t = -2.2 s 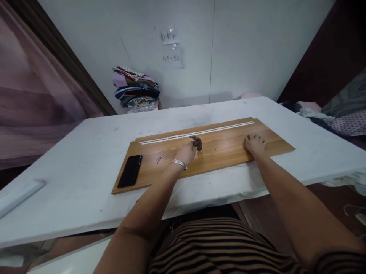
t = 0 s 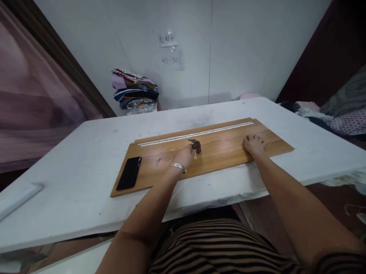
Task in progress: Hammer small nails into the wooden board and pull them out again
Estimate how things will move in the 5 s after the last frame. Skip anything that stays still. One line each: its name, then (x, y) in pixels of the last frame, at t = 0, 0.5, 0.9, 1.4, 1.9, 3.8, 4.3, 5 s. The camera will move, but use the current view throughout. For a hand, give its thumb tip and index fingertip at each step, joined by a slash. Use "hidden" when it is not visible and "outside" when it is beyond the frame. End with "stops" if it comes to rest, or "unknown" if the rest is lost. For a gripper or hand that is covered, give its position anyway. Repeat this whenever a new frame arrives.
claw hammer with black grip: (195, 145) (196, 145) (195, 145) (195, 145) (195, 145) (183, 152) (207, 142) (214, 149)
left hand: (193, 151)/(193, 149) (194, 151)/(193, 149) (194, 151)/(193, 149) (194, 151)/(193, 149) (193, 151)/(194, 149) (192, 129)/(192, 131) (196, 126)/(195, 124) (160, 168)/(163, 167)

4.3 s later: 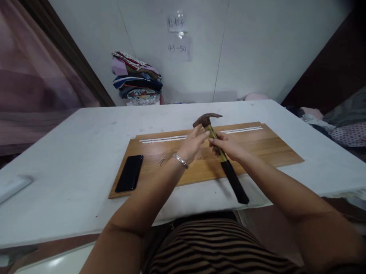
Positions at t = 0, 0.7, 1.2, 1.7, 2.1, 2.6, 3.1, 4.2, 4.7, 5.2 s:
claw hammer with black grip: (219, 148) (223, 155) stops
left hand: (210, 130)/(207, 127) (163, 170)/(166, 168) (166, 168)/(169, 168) (182, 178)/(185, 178) stops
right hand: (206, 140)/(210, 139) (221, 160)/(222, 163) (220, 161)/(221, 164) (221, 162)/(221, 164) (221, 162)/(222, 164) (220, 159)/(225, 163) (221, 160)/(224, 163) (220, 161)/(223, 164) (220, 161)/(221, 164) (219, 162)/(220, 163)

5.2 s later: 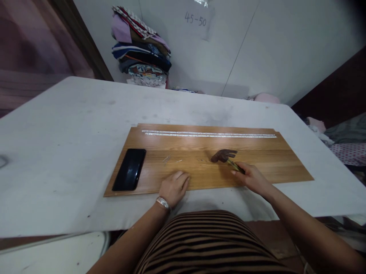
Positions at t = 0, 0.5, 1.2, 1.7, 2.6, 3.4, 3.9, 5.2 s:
claw hammer with black grip: (235, 165) (235, 165) (236, 166) (237, 166) (236, 163) (242, 159) (245, 163) (243, 165)
small metal nail: (180, 161) (180, 161) (180, 161) hidden hidden (207, 154) (218, 155) (217, 160)
left hand: (187, 178)/(189, 177) (188, 178)/(190, 177) (177, 165)/(181, 163) (178, 160)/(179, 162) (177, 162)/(179, 163) (207, 156)/(207, 157) (213, 158)/(215, 159) (205, 158)/(207, 156)
right hand: (232, 171)/(231, 171) (231, 170)/(232, 173) (233, 171)/(231, 172) (233, 170)/(231, 170) (233, 169)/(232, 170) (238, 163)/(236, 162) (241, 167)/(241, 168) (240, 171)/(239, 171)

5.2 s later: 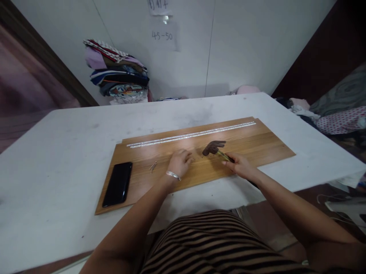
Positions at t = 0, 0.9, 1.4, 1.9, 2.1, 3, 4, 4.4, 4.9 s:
claw hammer with black grip: (224, 156) (223, 157) (223, 158) (223, 158) (224, 157) (223, 157) (182, 154) (191, 152) (194, 152)
left hand: (190, 158)/(193, 156) (180, 174)/(182, 172) (180, 175)/(182, 172) (180, 175)/(182, 172) (180, 174)/(182, 172) (180, 174)/(182, 172) (188, 148)/(189, 155) (193, 154)/(191, 156) (196, 155)/(193, 154)
right hand: (222, 162)/(223, 163) (222, 163)/(220, 162) (220, 164)/(220, 164) (221, 164)/(220, 163) (222, 162)/(221, 161) (220, 163)/(220, 163) (235, 140)/(235, 137) (242, 141)/(243, 141) (243, 141)/(243, 141)

